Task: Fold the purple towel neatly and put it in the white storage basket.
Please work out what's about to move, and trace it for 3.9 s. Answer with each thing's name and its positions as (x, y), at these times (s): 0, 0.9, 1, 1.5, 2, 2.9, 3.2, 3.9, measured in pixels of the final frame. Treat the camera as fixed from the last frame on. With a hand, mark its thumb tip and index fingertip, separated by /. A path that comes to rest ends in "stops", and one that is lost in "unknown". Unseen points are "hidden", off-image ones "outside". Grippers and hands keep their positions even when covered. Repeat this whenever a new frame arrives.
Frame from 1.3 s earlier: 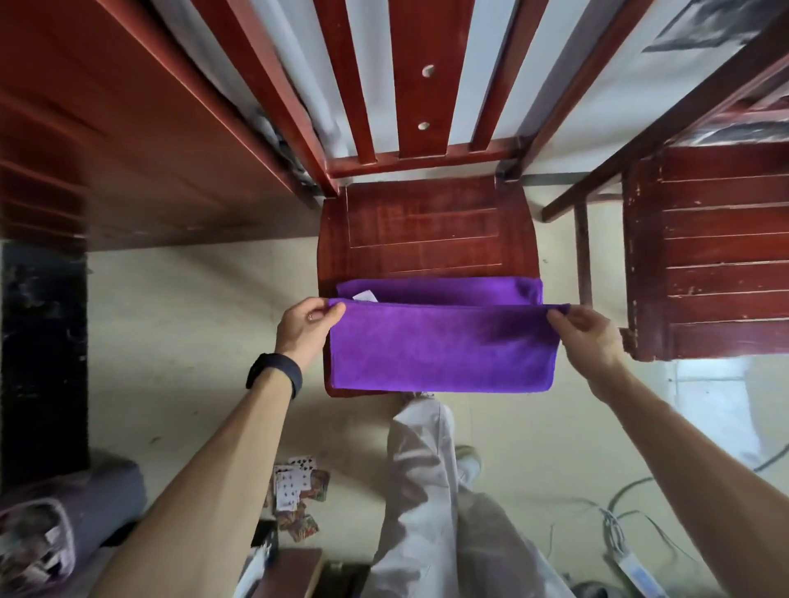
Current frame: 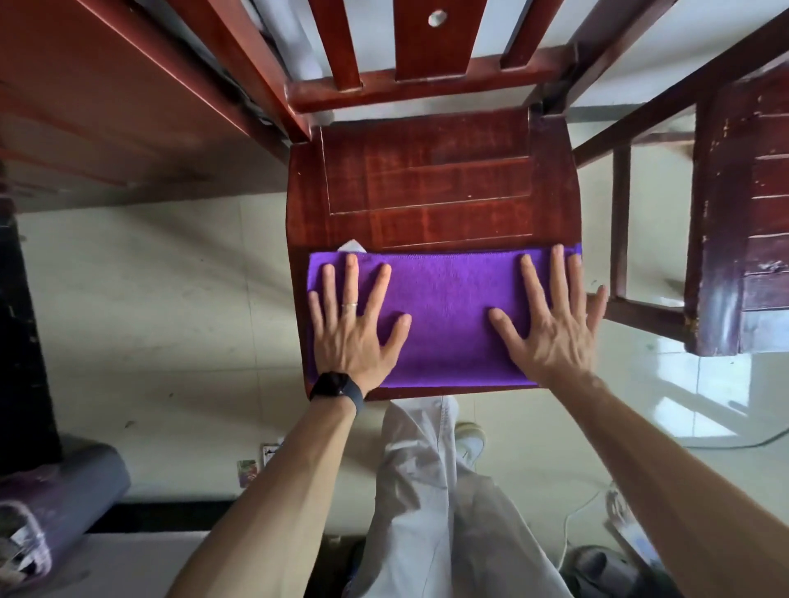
purple towel: (444, 319) (471, 261) (473, 260) (474, 263) (474, 310) (477, 304) (470, 299) (467, 295)
left hand: (402, 320)/(380, 271) (465, 301)/(475, 250) (431, 350)/(413, 312) (419, 373)/(409, 380) (413, 426)/(402, 428) (417, 244)/(406, 257) (413, 225)/(401, 239) (454, 301)/(455, 248)
right hand: (495, 311)/(527, 261) (532, 380)/(549, 367) (530, 382)/(544, 373) (542, 379)/(546, 380) (541, 431)/(549, 432) (564, 261)/(557, 266) (549, 242)/(545, 251) (486, 293)/(508, 246)

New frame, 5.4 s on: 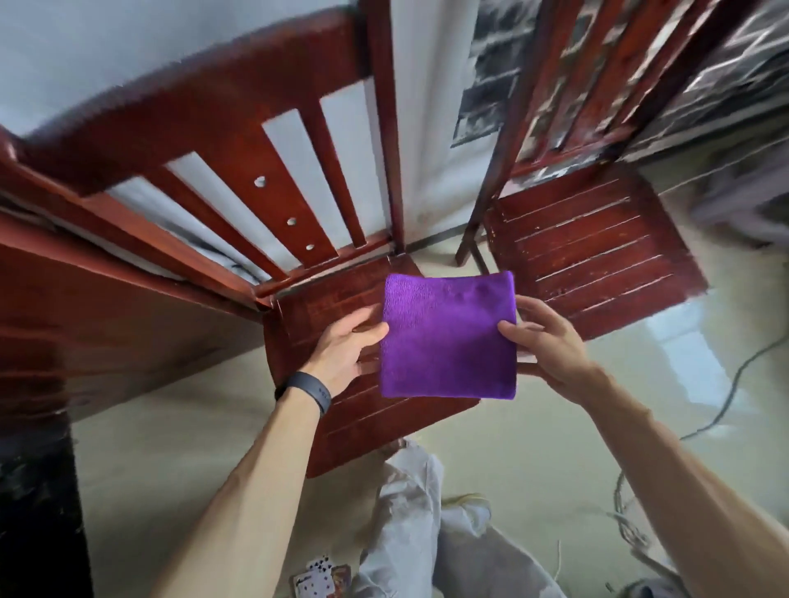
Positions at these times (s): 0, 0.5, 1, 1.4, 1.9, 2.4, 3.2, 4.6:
purple towel: (449, 335) hidden hidden hidden hidden hidden outside outside

